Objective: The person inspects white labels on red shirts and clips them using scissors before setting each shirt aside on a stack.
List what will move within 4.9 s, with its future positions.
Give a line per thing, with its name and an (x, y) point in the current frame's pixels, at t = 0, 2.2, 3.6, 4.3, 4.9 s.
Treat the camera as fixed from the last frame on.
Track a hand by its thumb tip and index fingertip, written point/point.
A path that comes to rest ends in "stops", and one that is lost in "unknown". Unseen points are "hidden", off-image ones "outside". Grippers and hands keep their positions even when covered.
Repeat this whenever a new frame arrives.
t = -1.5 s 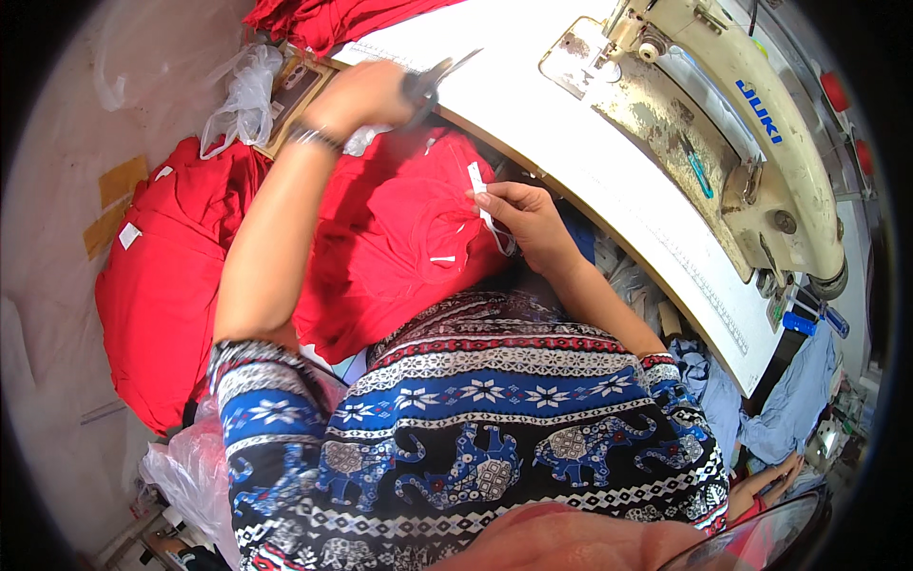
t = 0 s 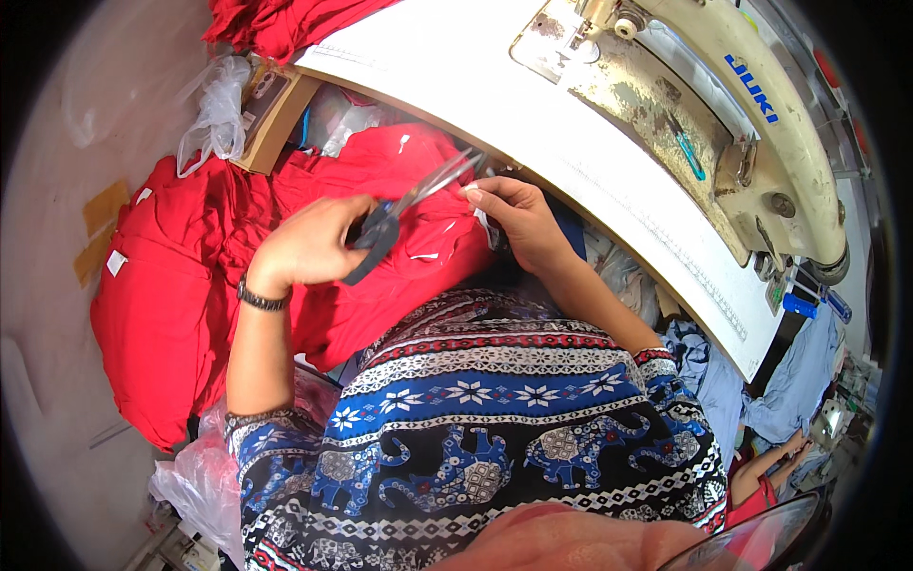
black-handled scissors: (397, 218) (479, 22) stops
red shirt with white label: (414, 243) (175, 149) (138, 335) stops
red shirt with white label: hidden (371, 260) (366, 250) (399, 253) (342, 253)
left hand: (378, 252)/(376, 225) (40, 363)/(27, 329) (173, 288)/(168, 279) (368, 206)/(363, 169) (212, 226)/(203, 221)

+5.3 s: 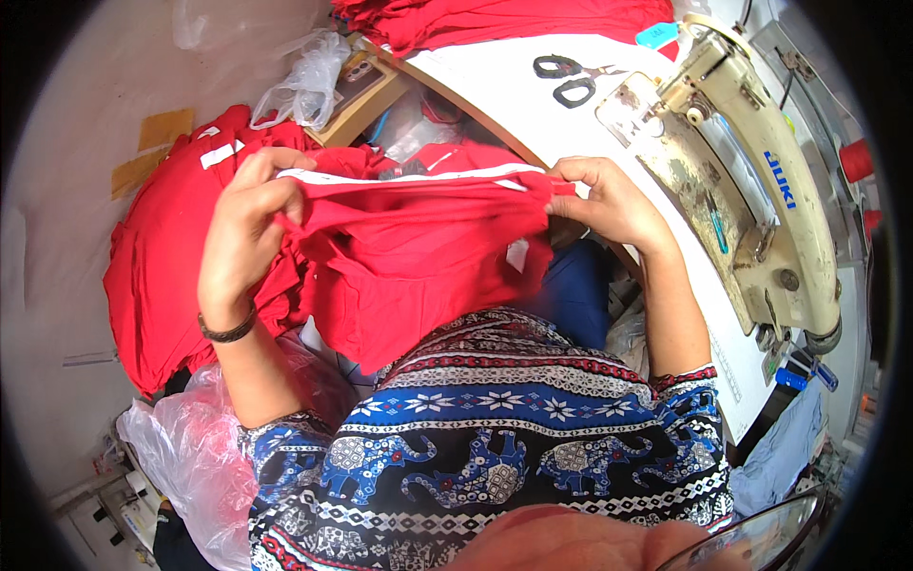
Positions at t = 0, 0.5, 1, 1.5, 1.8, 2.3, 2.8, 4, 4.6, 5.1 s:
red shirt with white label: (414, 250) (410, 246) (422, 268) (420, 273) (425, 279) (343, 261) (438, 244) (446, 252) (439, 267) (440, 275)
left hand: (281, 214)/(290, 211) (491, 223)/(493, 206) (425, 220)/(427, 206) (441, 240)/(446, 214) (435, 235)/(437, 217) (159, 248)/(161, 220) (469, 310)/(475, 309) (452, 255)/(455, 247) (456, 249)/(449, 222) (455, 257)/(450, 233)
right hand: (545, 206)/(535, 193) (501, 253)/(502, 219) (456, 227)/(448, 207) (454, 232)/(457, 226) (447, 240)/(447, 234) (357, 146)/(330, 138) (544, 260)/(521, 248) (494, 224)/(497, 224) (470, 251)/(464, 236) (479, 249)/(469, 239)

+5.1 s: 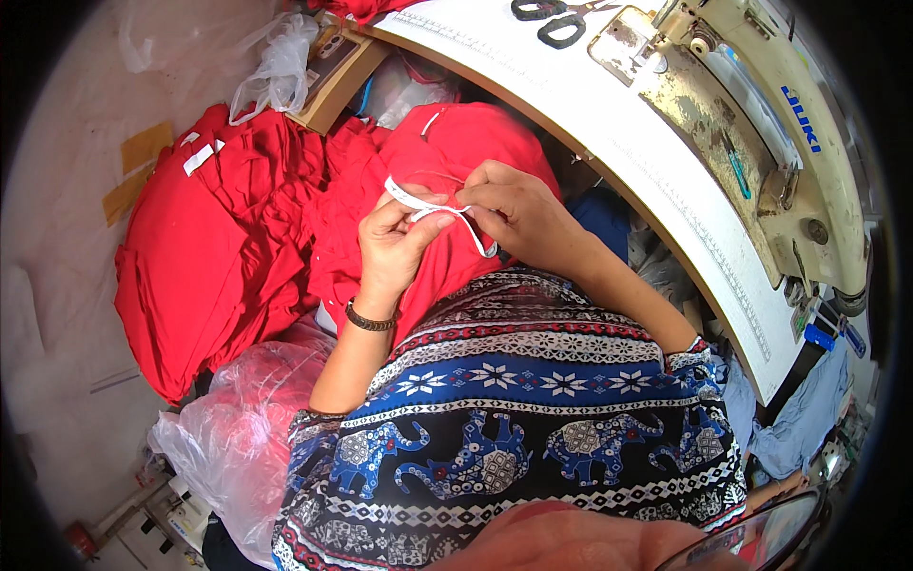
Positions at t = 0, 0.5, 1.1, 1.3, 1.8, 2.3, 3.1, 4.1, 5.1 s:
red shirt with white label: (439, 243) (439, 246) (444, 226) (446, 230) (460, 232) (438, 218) (458, 237) (464, 228) (466, 220)
left hand: (450, 223)/(441, 198) (452, 218)/(441, 203) (450, 211)/(429, 203) (477, 199)/(472, 191) (469, 202)/(473, 189) (487, 219)/(489, 207) (486, 203)/(488, 195) (504, 194)/(507, 179) (523, 109)/(511, 109)
right hand: (474, 212)/(462, 203) (472, 210)/(461, 202) (548, 185)/(549, 162) (517, 207)/(520, 186) (494, 209)/(502, 191) (463, 255)/(459, 168) (489, 216)/(488, 189) (517, 198)/(508, 201) (519, 193)/(508, 195)

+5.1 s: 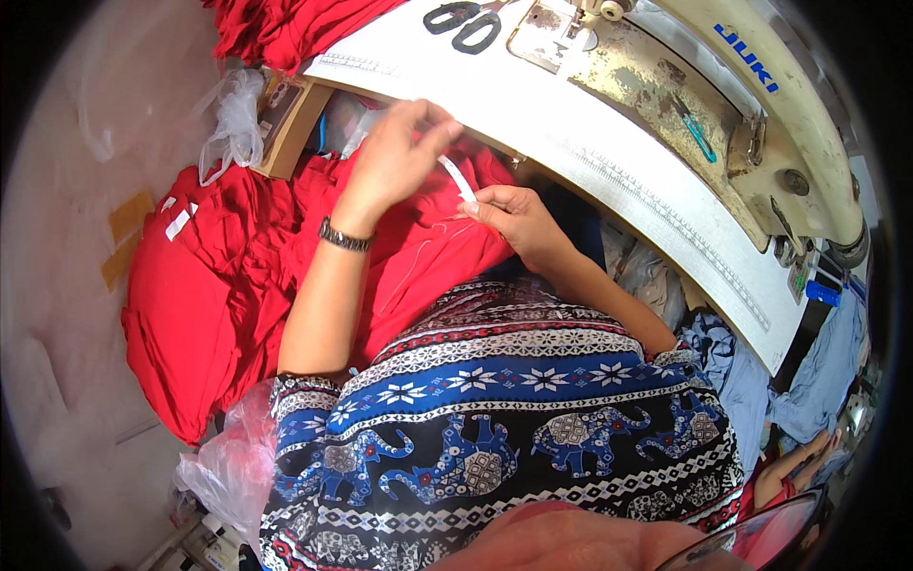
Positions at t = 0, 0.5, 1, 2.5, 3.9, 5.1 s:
black-handled scissors: (471, 23) (471, 23) (471, 23) (411, 250) hidden (470, 13)
red shirt with white label: (421, 243) (422, 242) (428, 257) (411, 230) (179, 153) (179, 334)
left hand: (451, 126)/(441, 128) (452, 244)/(435, 235) (443, 208)/(430, 200) (388, 287)/(392, 259) (95, 309)/(83, 286) (216, 289)/(205, 283)

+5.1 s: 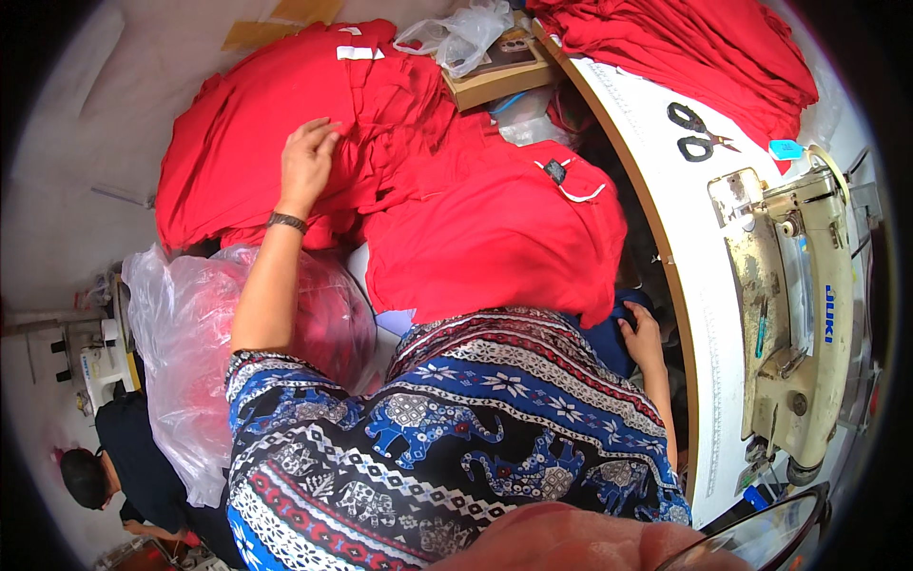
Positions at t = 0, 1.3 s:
red shirt with white label: (492, 236) (539, 230)
left hand: (334, 133)/(327, 118) (487, 163)/(494, 133)
right hand: (626, 322)/(629, 302) (648, 200)/(648, 170)

